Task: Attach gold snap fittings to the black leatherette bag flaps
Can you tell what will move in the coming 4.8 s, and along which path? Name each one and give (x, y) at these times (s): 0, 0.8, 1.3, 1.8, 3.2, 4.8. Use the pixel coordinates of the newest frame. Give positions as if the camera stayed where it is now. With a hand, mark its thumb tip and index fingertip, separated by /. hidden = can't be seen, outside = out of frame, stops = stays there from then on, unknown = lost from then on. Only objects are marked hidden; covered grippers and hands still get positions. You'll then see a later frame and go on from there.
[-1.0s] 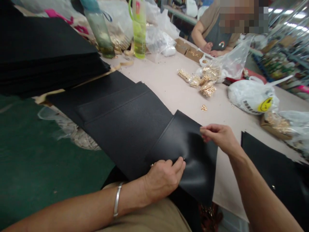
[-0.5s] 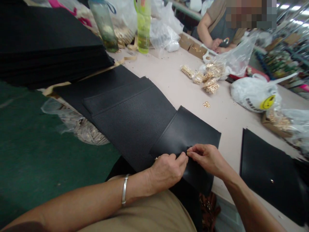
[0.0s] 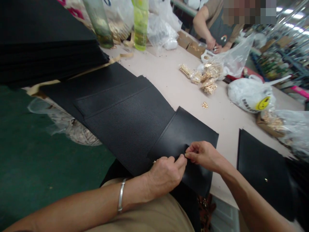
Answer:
black leatherette flap: (186, 148) (182, 147) (218, 155) (274, 168) stops
black leatherette flap: (129, 124) (129, 124) (129, 124) (129, 124) (144, 131) (194, 145)
gold snap cap: (185, 154) (173, 150) (210, 150) (263, 150) stops
left hand: (180, 171)/(187, 160) (166, 168)/(184, 159) (185, 164)/(196, 148) (184, 166)/(196, 136) (117, 155)/(116, 151) (173, 166)/(188, 148)
right hand: (188, 154)/(188, 157) (196, 127)/(200, 117) unknown

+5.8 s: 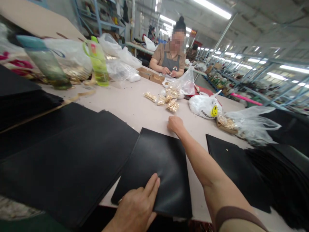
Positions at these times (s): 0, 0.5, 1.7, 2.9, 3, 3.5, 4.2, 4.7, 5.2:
black leatherette flap: (157, 173) (154, 173) (153, 174) hidden hidden (215, 173) stops
handful of gold snap fittings: hidden hidden hidden hidden hidden (130, 212) (130, 195) (126, 196) (125, 195)
gold snap cap: hidden (169, 170) (165, 176) hidden hidden hidden hidden hidden hidden
left hand: (148, 211)/(159, 181) (157, 212)/(161, 184) (157, 213)/(160, 185) (150, 194)/(154, 167) (150, 197)/(151, 164) (135, 193)/(136, 158) (130, 202)/(138, 185) (125, 201)/(136, 195) (121, 199)/(132, 198)
right hand: (169, 123)/(170, 121) (164, 176)/(163, 177) (158, 167)/(159, 161) unknown

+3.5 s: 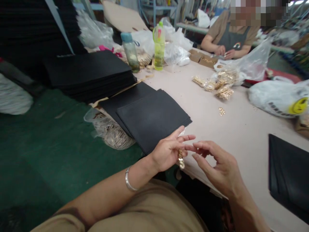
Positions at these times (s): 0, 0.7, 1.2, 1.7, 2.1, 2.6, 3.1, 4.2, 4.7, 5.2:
black leatherette flap: (154, 118) (154, 118) (154, 118) (154, 118) (154, 118) (152, 121) (160, 126) (185, 144) (189, 144) (209, 149)
handful of gold snap fittings: (181, 159) (182, 148) (179, 148) (178, 147) (167, 140) (123, 152) (129, 146) (154, 148) hidden hidden
left hand: (187, 147)/(185, 127) (182, 152)/(187, 145) (178, 150)/(184, 151) (176, 148)/(181, 152) (167, 143)/(174, 141) (134, 146)/(133, 146) (141, 140)/(142, 137) (167, 143)/(163, 151) (177, 147)/(177, 151) (194, 167)/(206, 153)
right hand: (196, 156)/(193, 147) (185, 150)/(181, 145) (181, 151)/(177, 145) (178, 149)/(175, 145) (170, 141)/(169, 138) (158, 126)/(157, 128) (167, 139)/(166, 141) (177, 142)/(178, 143) (180, 139)/(184, 139) (230, 140)/(226, 135)

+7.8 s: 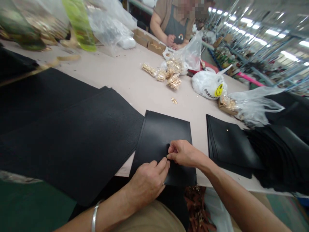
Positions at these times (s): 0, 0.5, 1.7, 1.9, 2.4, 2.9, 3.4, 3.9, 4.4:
black leatherette flap: (165, 147) (165, 148) (229, 148) stops
black leatherette flap: (77, 142) (77, 142) (77, 142) (77, 142) (72, 152) (95, 149) (88, 153) (93, 152) (90, 170)
handful of gold snap fittings: hidden hidden (156, 165) (148, 177) (33, 218) (27, 220) outside (7, 191) hidden
gold snap cap: (168, 157) (166, 154) (221, 139) stops
left hand: (162, 182)/(169, 163) (161, 184)/(170, 164) (161, 171)/(166, 161) (153, 180)/(159, 189) (59, 202)/(76, 196) (53, 199)/(53, 188) (25, 191)/(7, 170) (43, 174)/(45, 183) (90, 180)/(87, 180)
right hand: (169, 156)/(170, 156) (168, 128)/(170, 117) (209, 160)/(209, 149) (160, 174)/(142, 178) (110, 138)/(108, 137) (113, 143)/(113, 143) (113, 143)/(113, 143) (112, 144)/(111, 144) (110, 152)/(115, 148)

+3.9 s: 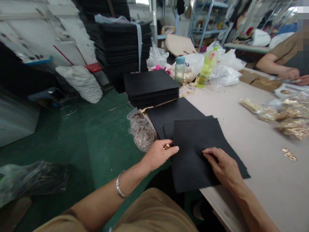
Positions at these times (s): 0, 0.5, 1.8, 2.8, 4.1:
black leatherette flap: (205, 153) (208, 165) (299, 226) (273, 212) (266, 204)
left hand: (180, 148)/(175, 153) (197, 170)/(193, 168) (235, 216)/(270, 215) (235, 227)/(260, 218) outside/(259, 223)
right hand: (206, 154)/(203, 154) (212, 161)/(210, 160) unknown

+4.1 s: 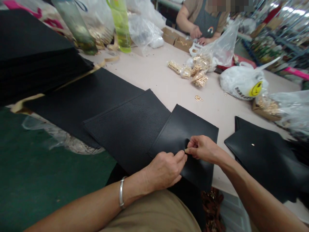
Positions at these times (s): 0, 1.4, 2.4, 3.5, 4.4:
black leatherette flap: (186, 145) (266, 162) (271, 155) (260, 149) (260, 149)
black leatherette flap: (128, 128) (128, 128) (128, 128) (128, 128) (137, 138)
handful of gold snap fittings: hidden (184, 158) (184, 153) (155, 153) (85, 177)
gold snap cap: (185, 151) (257, 147) hidden hidden hidden
left hand: (180, 175)/(187, 157) (192, 156)/(195, 149) (185, 154)/(192, 143) (155, 158)/(159, 137) (105, 165)/(104, 160)
right hand: (187, 150)/(190, 152) outside (244, 128)/(248, 123) (160, 154)/(153, 151) (134, 133)/(135, 129)

